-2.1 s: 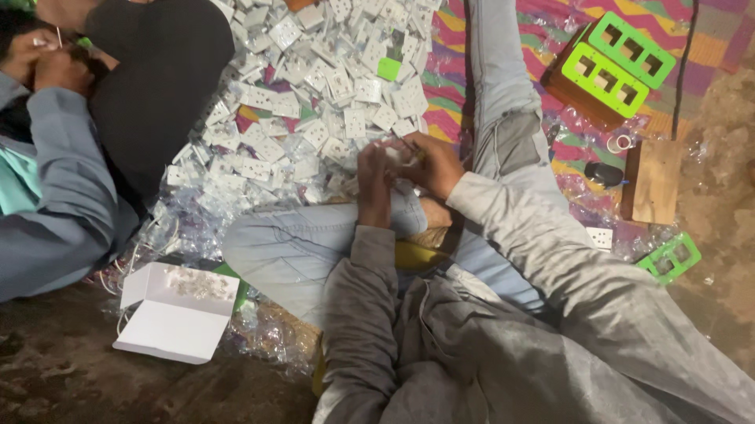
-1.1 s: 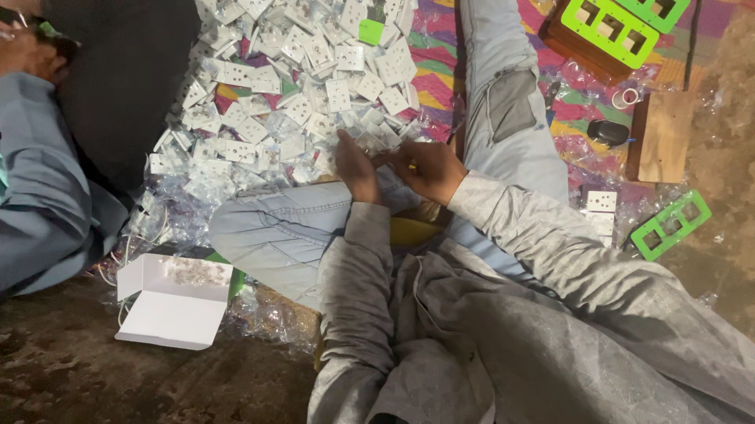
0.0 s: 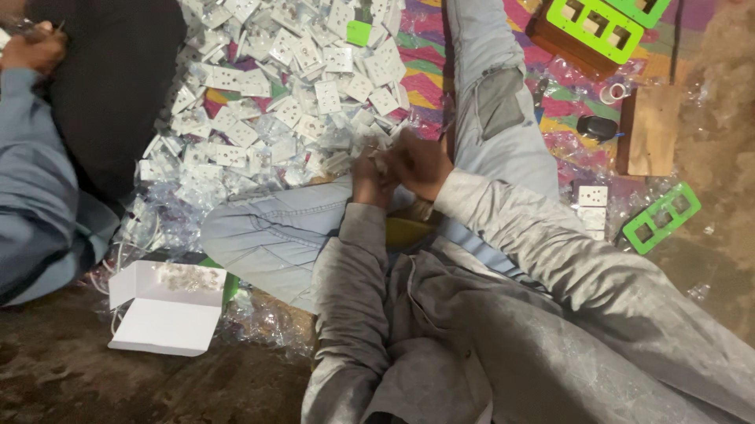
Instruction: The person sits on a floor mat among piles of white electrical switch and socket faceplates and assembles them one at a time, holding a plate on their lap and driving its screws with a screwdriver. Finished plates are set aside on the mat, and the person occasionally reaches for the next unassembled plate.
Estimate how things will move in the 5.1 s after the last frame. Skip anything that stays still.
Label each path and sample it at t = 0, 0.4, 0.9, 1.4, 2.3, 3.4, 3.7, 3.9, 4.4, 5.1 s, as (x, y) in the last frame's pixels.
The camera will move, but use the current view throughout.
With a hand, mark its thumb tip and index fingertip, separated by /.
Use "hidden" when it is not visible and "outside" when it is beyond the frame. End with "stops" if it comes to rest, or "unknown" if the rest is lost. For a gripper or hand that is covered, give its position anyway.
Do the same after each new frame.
white socket plate: (376, 157) (369, 143) (375, 141) (377, 144) (378, 143) (390, 141) (341, 143) (348, 140) (359, 141) (359, 135)
small yellow-handled screwdriver: (398, 157) (399, 144) (400, 146) (402, 136) (407, 134) (415, 126) (438, 112) (423, 115) (416, 117) (417, 118)
left hand: (370, 134)/(386, 152) (339, 132)/(363, 138) (362, 131)/(367, 145) (354, 128)/(372, 141) (357, 129)/(370, 140) (392, 137)/(398, 137) (316, 131)/(346, 122) (313, 136)/(344, 129) (334, 131)/(353, 124) (340, 130)/(356, 120)
right hand: (387, 158)/(400, 153) (386, 154)/(394, 136) (390, 148)/(388, 130) (392, 141)/(391, 139) (397, 145)/(394, 140) (394, 134)/(394, 134) (415, 109)/(414, 112) (399, 126)/(405, 127) (398, 125)/(401, 93) (402, 122)/(412, 81)

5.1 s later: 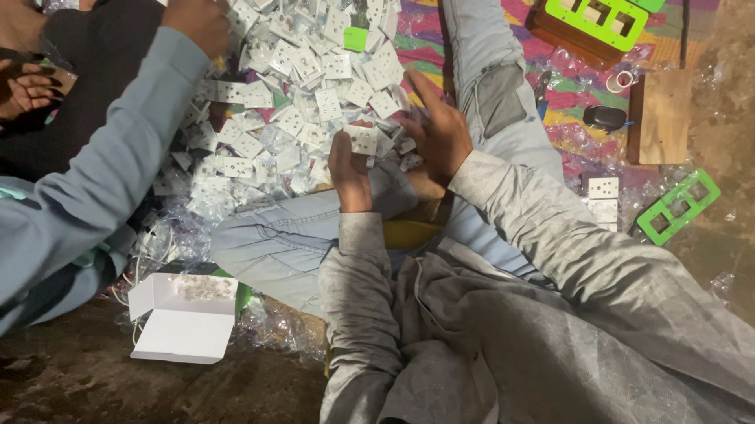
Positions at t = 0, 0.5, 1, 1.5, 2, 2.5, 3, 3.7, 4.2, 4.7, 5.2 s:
white socket plate: (361, 140) (378, 134) (351, 154) (345, 147) (344, 156) (349, 155) (361, 154) (373, 153) (372, 152) (381, 148) (376, 146)
small yellow-handled screwdriver: (416, 120) (403, 139) (390, 156) (389, 163) (380, 167) (381, 167) (382, 159) (395, 148) (391, 152) (399, 148) (393, 151)
left hand: (342, 137)/(357, 125) (363, 134)/(370, 116) (332, 148)/(333, 141) (319, 146)/(330, 118) (318, 147)/(338, 140) (325, 150)/(351, 141) (341, 148)/(358, 144) (346, 135)/(367, 136) (348, 139)/(360, 134) (371, 139)/(376, 146) (359, 134)/(374, 147)
right hand: (401, 125)/(409, 84) (384, 166)/(386, 159) (391, 167)/(378, 144) (387, 171)/(374, 158) (383, 178)/(371, 164) (381, 174)/(379, 162) (378, 166)/(383, 158) (390, 153)/(391, 134) (381, 161)/(374, 137) (396, 163)/(397, 148) (395, 160)/(388, 153)

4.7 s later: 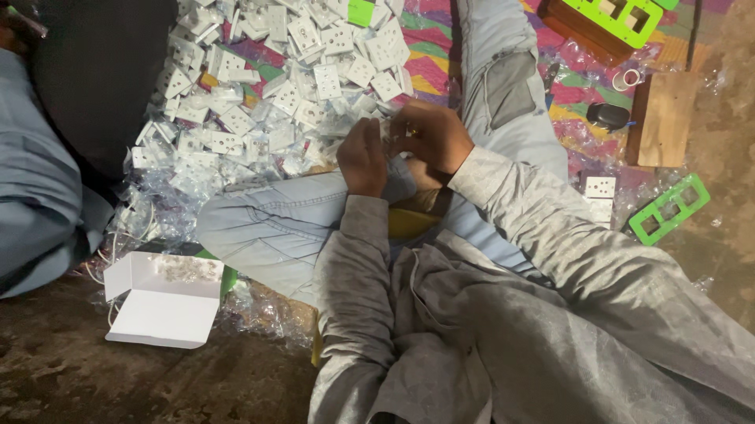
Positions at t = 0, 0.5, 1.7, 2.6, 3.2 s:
white socket plate: (381, 132) (376, 129) (374, 126) (414, 108) hidden
small yellow-handled screwdriver: (401, 133) (395, 136) hidden (435, 95) (284, 201)
left hand: (371, 121)/(376, 129) (359, 115)/(373, 130) (358, 117)/(365, 127) (401, 103)/(397, 88) (356, 92)/(382, 100)
right hand: (397, 148)/(399, 133) (396, 146)/(390, 138) (384, 136)/(388, 120) (421, 100)/(420, 95) (253, 200)/(246, 196)

